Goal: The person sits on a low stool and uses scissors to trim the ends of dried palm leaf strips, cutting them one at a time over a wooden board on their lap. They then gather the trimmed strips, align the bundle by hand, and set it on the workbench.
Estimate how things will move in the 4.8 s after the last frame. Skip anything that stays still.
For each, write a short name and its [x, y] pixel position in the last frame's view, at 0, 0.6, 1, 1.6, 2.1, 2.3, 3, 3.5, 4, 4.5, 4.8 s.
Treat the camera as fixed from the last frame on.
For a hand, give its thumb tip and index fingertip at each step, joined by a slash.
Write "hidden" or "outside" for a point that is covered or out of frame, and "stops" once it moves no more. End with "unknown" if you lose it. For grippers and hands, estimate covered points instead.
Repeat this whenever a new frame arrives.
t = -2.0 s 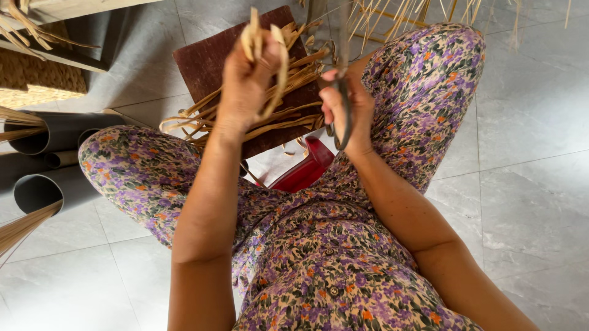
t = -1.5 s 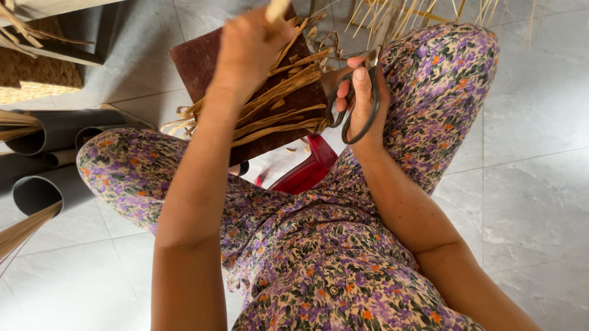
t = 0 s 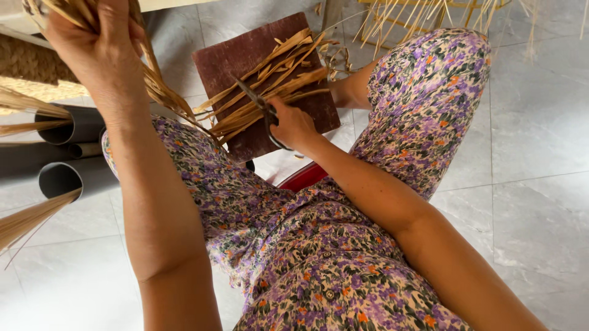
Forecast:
large black-handled scissors: [262, 107] [278, 80] [322, 45] [335, 35] [374, 1] outside [310, 46] [328, 46] [322, 53] [286, 67] [279, 103]
bundle of dried palm leaf strips: [138, 41] [183, 2] [209, 3] [259, 13] [290, 27] [289, 23] [259, 16] [282, 22] outside outside [240, 8]
left hand: outside/[121, 6] outside outside [289, 14]/[283, 2] [318, 39]/[320, 25] [315, 35]/[321, 32] [290, 14]/[286, 9] [308, 30]/[304, 11] outside outside [266, 13]/[268, 10]
right hand: [273, 126]/[271, 104] [277, 102]/[284, 79] [304, 77]/[316, 35] [311, 61]/[322, 21] [329, 28]/outside [328, 30]/outside [288, 73]/[304, 31] [304, 65]/[315, 45] [306, 75]/[316, 52] [293, 84]/[292, 58] [273, 96]/[273, 75]

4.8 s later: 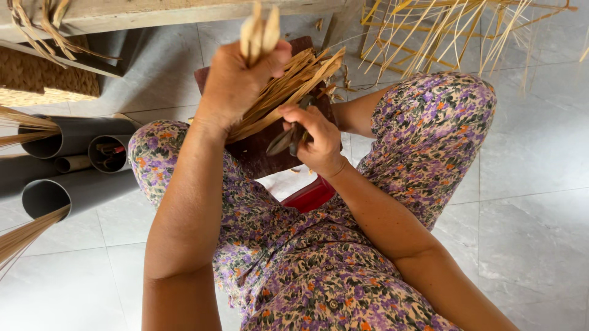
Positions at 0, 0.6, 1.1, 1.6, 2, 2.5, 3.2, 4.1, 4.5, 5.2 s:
large black-handled scissors: [291, 136] [332, 91] [321, 94] [326, 90] [356, 81] [317, 70] [342, 96] [378, 74] [365, 78] [379, 80]
bundle of dried palm leaf strips: [258, 44] [266, 50] [285, 58] [290, 60] [282, 53] [217, 39] [289, 63] [311, 73] stops
left hand: [285, 51]/[285, 47] [292, 56]/[290, 49] [308, 69]/[308, 60] [313, 72]/[312, 59] [305, 68]/[309, 58] [252, 28]/[256, 27] [302, 77]/[298, 64] [331, 85]/[329, 67] [329, 80]/[324, 60] [327, 88]/[325, 73]
right hand: [284, 127]/[288, 111] [303, 117]/[323, 78] [294, 112]/[316, 77] [301, 111]/[318, 89] [331, 90]/[339, 82] [312, 88]/[320, 68] [319, 102]/[334, 76] [336, 88]/[360, 61] [335, 83]/[358, 60] [338, 86]/[362, 65]

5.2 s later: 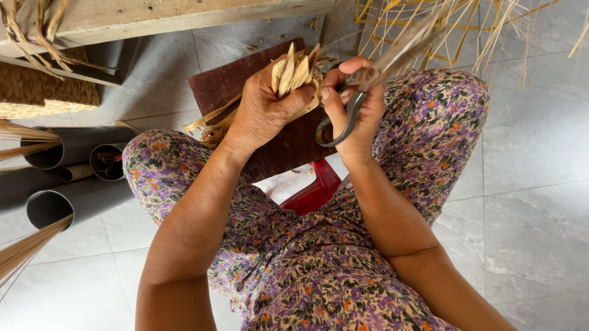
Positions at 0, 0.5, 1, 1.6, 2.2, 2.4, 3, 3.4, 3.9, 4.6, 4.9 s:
large black-handled scissors: [364, 81] [371, 80] [326, 90] [311, 95] [311, 96] [312, 95] [350, 77] [284, 81] [316, 55] [353, 60] [346, 69]
bundle of dried palm leaf strips: [293, 77] [297, 80] [272, 64] [270, 66] [270, 66] [273, 68] [212, 50] [201, 54] [218, 52] [276, 66] [278, 69]
left hand: [313, 92]/[310, 77] [321, 99]/[316, 74] [296, 74]/[294, 62] [298, 76]/[294, 64] [297, 77]/[294, 68] [299, 81]/[295, 73] [233, 43]/[242, 38] [240, 50]/[241, 41] [254, 55]/[255, 54] [303, 82]/[303, 63] [303, 81]/[308, 75]
right hand: [324, 89]/[346, 67] [329, 86]/[349, 70] [296, 106]/[316, 69] [284, 117]/[303, 86] [287, 116]/[299, 95] [289, 115]/[300, 96] [330, 79]/[339, 64] [294, 96]/[291, 73] [309, 69]/[313, 46] [321, 74]/[339, 55] [314, 81]/[335, 58]

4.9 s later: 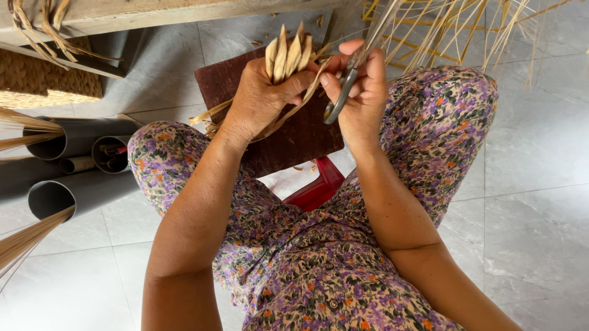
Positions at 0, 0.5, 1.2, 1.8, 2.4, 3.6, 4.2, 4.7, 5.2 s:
large black-handled scissors: [356, 63] [354, 69] [353, 71] [351, 71] [367, 61] [340, 92] [345, 90] [323, 64] [276, 77]
bundle of dried palm leaf strips: [287, 61] [290, 68] [298, 70] [297, 69] [301, 70] [268, 54] [287, 68] [225, 43] [199, 38]
left hand: [313, 74]/[317, 68] [315, 85]/[310, 66] [315, 83]/[313, 70] [319, 82]/[314, 66] [322, 88]/[321, 70] [295, 68]/[290, 47] [303, 91]/[296, 60] [264, 43]/[254, 30] [238, 27]/[238, 31]
right hand: [323, 74]/[345, 51] [324, 80]/[341, 54] [325, 79]/[342, 57] [323, 84]/[339, 61] [332, 76]/[349, 50] [320, 123]/[329, 82] [328, 117]/[335, 98] [309, 85]/[315, 58] [283, 89]/[279, 65]

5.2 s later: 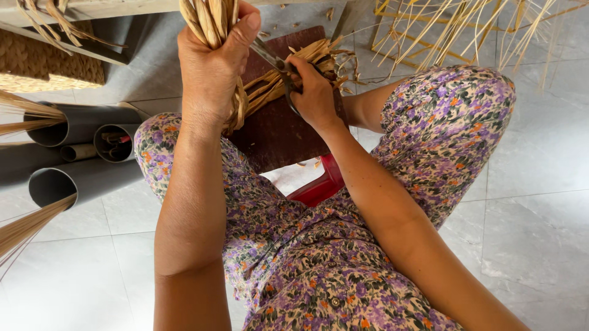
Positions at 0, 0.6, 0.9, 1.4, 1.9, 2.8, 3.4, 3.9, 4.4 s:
large black-handled scissors: [285, 70] [303, 118] [389, 55] [335, 71] [317, 73] [379, 48] [287, 73] [309, 59] [305, 96]
bundle of dried palm leaf strips: [212, 28] [263, 42] [286, 52] [267, 38] [268, 38] [242, 33] [206, 33] [217, 31] [264, 42]
left hand: [253, 17]/[252, 21] [294, 62]/[290, 51] [310, 73]/[312, 56] [300, 45]/[298, 42] [299, 46]/[298, 40] [273, 37]/[276, 20] [245, 20]/[246, 21] [256, 23]/[257, 22] [287, 59]/[284, 54]
right hand: [292, 83]/[289, 58] [288, 113]/[299, 93] [340, 67]/[364, 41] [308, 85]/[317, 53] [296, 97]/[302, 66] [353, 51]/[360, 41] [295, 94]/[294, 65] [311, 83]/[317, 55] [296, 88]/[307, 73]

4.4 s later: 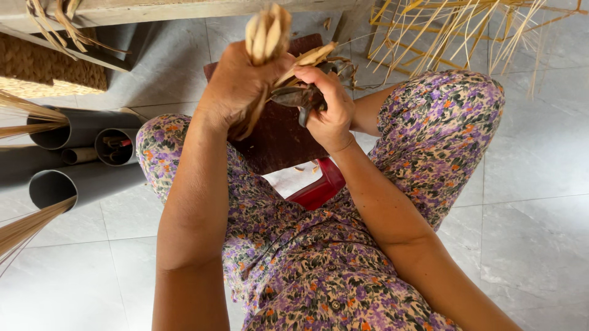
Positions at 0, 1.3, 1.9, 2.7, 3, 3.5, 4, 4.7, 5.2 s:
large black-handled scissors: [306, 96] [357, 63] [367, 60] [314, 82] [319, 79] [328, 77] [355, 63] [300, 72] [300, 103]
bundle of dried palm leaf strips: [266, 44] [298, 56] [301, 58] [272, 40] [281, 44] [297, 52] [229, 34] [218, 38] [203, 29]
left hand: [288, 60]/[285, 57] [316, 73]/[317, 57] [320, 80]/[320, 60] [296, 50]/[296, 45] [307, 56]/[306, 50] [316, 72]/[313, 61] [256, 28]/[262, 20] [253, 27]/[251, 33] [244, 27]/[240, 27]
right hand: [296, 89]/[307, 73] [321, 79]/[340, 52] [328, 71]/[351, 46] [286, 107]/[308, 68] [297, 98]/[306, 74] [306, 95]/[313, 74] [333, 72]/[348, 48] [306, 86]/[305, 64] [298, 90]/[299, 78]

